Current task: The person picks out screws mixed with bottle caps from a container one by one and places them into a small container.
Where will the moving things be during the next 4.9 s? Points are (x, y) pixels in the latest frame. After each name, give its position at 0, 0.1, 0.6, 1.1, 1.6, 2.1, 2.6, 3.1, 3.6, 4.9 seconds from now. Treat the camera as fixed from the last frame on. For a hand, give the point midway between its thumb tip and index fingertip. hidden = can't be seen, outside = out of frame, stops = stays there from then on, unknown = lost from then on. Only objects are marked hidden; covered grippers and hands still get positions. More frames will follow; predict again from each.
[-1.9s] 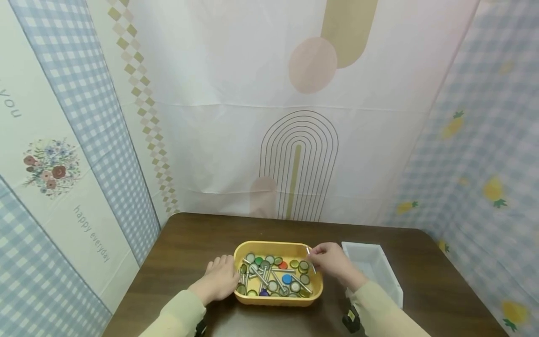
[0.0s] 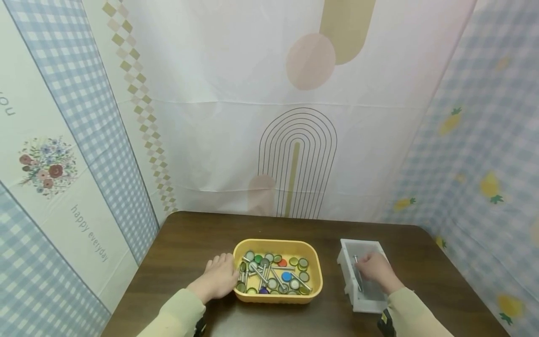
long silver screw: (358, 268) (358, 269) (359, 272) (363, 275) (368, 279) (373, 282) stops
right hand: (363, 268) (363, 269) (365, 270) (363, 260) (312, 246) (282, 270) (281, 271) stops

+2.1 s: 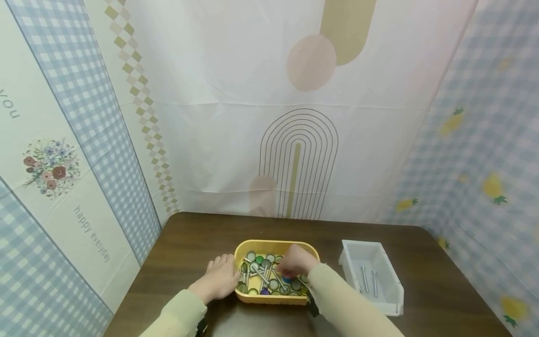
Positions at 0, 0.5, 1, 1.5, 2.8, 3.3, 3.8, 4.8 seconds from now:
long silver screw: (278, 279) hidden hidden hidden (279, 277) (285, 270) (289, 267) (302, 252)
right hand: (284, 270) (282, 271) (281, 273) (282, 273) (280, 274) (287, 266) (287, 262) (301, 245)

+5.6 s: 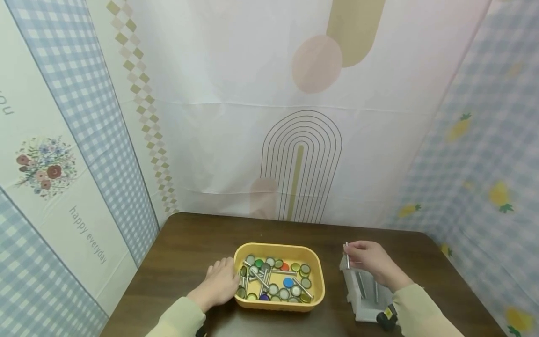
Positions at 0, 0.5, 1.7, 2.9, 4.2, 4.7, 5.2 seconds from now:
long silver screw: (347, 256) (361, 270) (361, 287) stops
right hand: (347, 248) (363, 268) (365, 279) (286, 267) (285, 274) (286, 272) (284, 261)

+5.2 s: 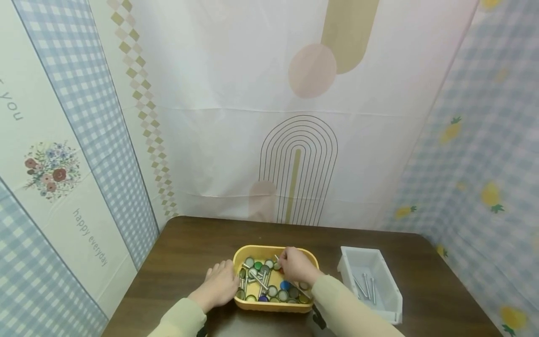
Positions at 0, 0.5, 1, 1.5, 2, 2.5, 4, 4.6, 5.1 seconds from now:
long silver screw: (281, 264) (282, 264) (286, 263) (307, 255) (340, 254) (360, 257) (360, 278) hidden hidden
right hand: (283, 263) (281, 260) (284, 259) (306, 250) (340, 249) (360, 252) (364, 271) (318, 253) (303, 279)

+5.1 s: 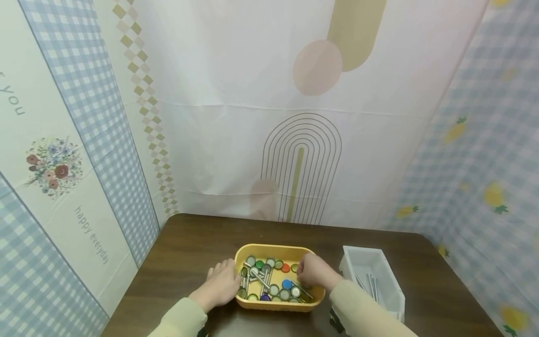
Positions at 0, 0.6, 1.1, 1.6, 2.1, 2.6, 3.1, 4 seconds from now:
long silver screw: (302, 289) (301, 289) (295, 284) (292, 279) (295, 272) (297, 269) (311, 263) (357, 262)
right hand: (305, 278) (303, 280) (300, 277) (297, 277) (295, 270) (296, 265) (310, 259) (358, 256)

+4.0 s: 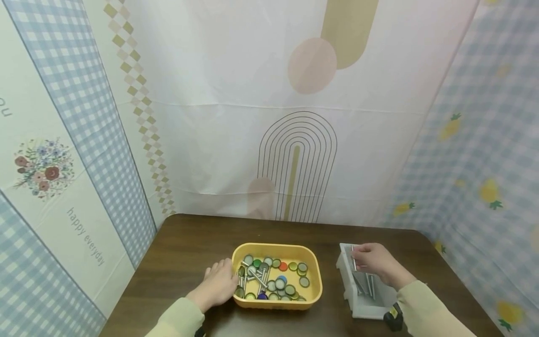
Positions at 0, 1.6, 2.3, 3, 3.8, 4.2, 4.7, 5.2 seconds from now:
long silver screw: (354, 259) (358, 279) hidden hidden hidden hidden hidden hidden
right hand: (355, 253) (364, 276) (342, 248) (275, 270) stops

